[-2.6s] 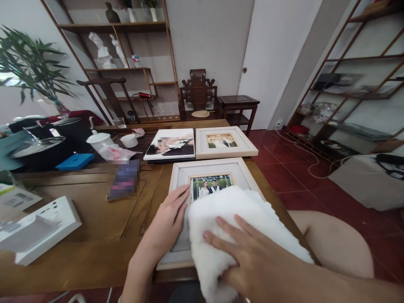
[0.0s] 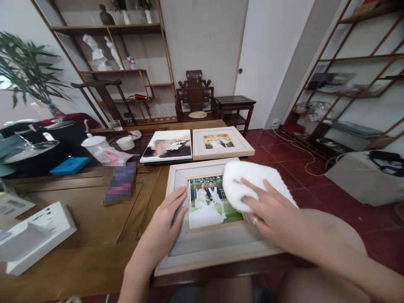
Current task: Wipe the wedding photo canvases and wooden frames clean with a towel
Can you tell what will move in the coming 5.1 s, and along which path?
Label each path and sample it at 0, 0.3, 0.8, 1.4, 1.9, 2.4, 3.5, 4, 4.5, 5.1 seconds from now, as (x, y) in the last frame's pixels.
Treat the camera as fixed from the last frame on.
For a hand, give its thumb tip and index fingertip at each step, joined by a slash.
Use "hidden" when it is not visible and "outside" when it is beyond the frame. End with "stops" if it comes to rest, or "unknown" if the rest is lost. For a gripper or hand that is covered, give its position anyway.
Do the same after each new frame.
white fluffy towel: (256, 187) (208, 161) (236, 167) (241, 182) (245, 179) (249, 205) (256, 241) (230, 167) (242, 243) (230, 166)
right hand: (255, 213)/(240, 209) (215, 184)/(194, 181) (236, 185)/(223, 186) (242, 208)/(227, 204) (238, 201)/(224, 193) (245, 240)/(233, 239) (253, 295)/(239, 298) (226, 188)/(215, 187) (237, 291)/(218, 288) (223, 189)/(212, 185)

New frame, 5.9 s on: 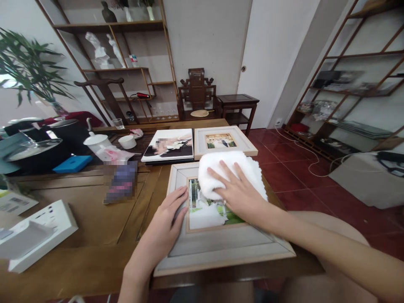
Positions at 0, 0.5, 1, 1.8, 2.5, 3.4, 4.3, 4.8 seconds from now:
white fluffy towel: (230, 177) (242, 225) (230, 177) (225, 224) (230, 214) (213, 172) (240, 180) (206, 165)
right hand: (224, 198)/(212, 194) (227, 269)/(218, 266) (225, 200)/(210, 193) (230, 267)/(205, 258) (228, 251)/(213, 251) (206, 195)/(193, 190) (229, 200)/(218, 192) (213, 184)/(194, 186)

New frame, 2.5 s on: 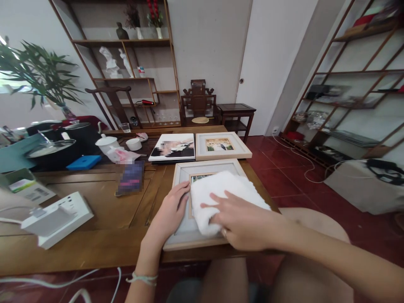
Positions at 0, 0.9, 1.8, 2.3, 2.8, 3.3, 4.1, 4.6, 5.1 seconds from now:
white fluffy towel: (226, 200) (212, 169) (235, 175) (207, 163) (243, 166) (253, 214) (242, 180) (240, 176) (242, 181)
right hand: (224, 227)/(212, 229) (206, 188)/(195, 184) (226, 191)/(217, 186) (212, 180)/(196, 181) (242, 181)/(229, 182) (258, 236)/(238, 240) (240, 200)/(230, 198) (240, 194)/(226, 189) (237, 201)/(227, 197)

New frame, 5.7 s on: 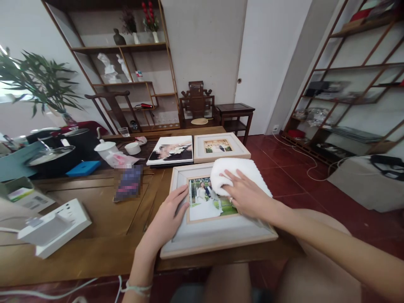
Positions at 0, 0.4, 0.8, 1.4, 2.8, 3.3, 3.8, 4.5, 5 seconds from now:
white fluffy towel: (238, 178) (233, 176) (245, 217) (228, 171) (229, 209) (222, 166) (228, 213) (216, 179) (220, 193)
right hand: (231, 197)/(219, 189) (227, 196)/(218, 192) (234, 256)/(220, 242) (224, 189)/(214, 186) (228, 241)/(213, 237) (216, 183)/(205, 178) (233, 243)/(220, 247) (217, 200)/(203, 200) (220, 217)/(204, 213)

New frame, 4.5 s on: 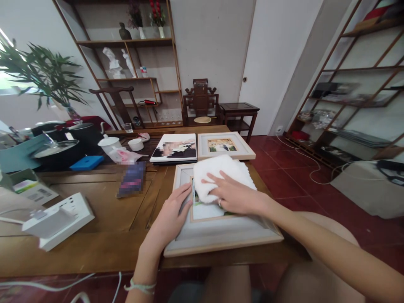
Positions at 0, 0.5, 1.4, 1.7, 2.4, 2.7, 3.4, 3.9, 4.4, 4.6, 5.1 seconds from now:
white fluffy towel: (222, 178) (225, 193) (233, 215) (226, 167) (213, 211) (223, 212) (240, 168) (259, 221) (237, 163) (233, 164) (246, 213)
left hand: (192, 200)/(195, 188) (192, 201)/(196, 188) (192, 200)/(196, 187) (191, 199)/(194, 184) (185, 195)/(188, 179) (190, 196)/(191, 182) (192, 201)/(195, 188) stops
right hand: (222, 199)/(208, 199) (225, 217)/(209, 212) (242, 244)/(224, 252) (217, 185)/(206, 177) (203, 242)/(197, 240) (221, 249)/(211, 245) (251, 189)/(237, 186) (254, 259)/(239, 254) (231, 181)/(220, 173) (227, 181)/(217, 176) (241, 248)/(224, 238)

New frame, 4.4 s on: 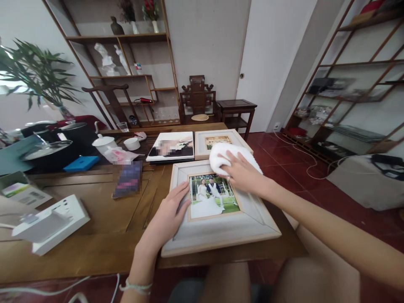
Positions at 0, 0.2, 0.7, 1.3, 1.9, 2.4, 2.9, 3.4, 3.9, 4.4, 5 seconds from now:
white fluffy towel: (234, 161) (230, 162) (243, 211) (227, 176) (226, 186) (220, 184) (226, 195) (218, 179) (224, 189) (216, 184) (224, 178)
right hand: (228, 179)/(217, 171) (224, 180)/(214, 174) (238, 247)/(222, 237) (222, 198)/(211, 197) (217, 207)/(207, 201) (219, 207)/(207, 210) (221, 222)/(205, 214) (215, 201)/(202, 201) (222, 214)/(206, 208) (215, 207)/(201, 206) (216, 199)/(204, 192)

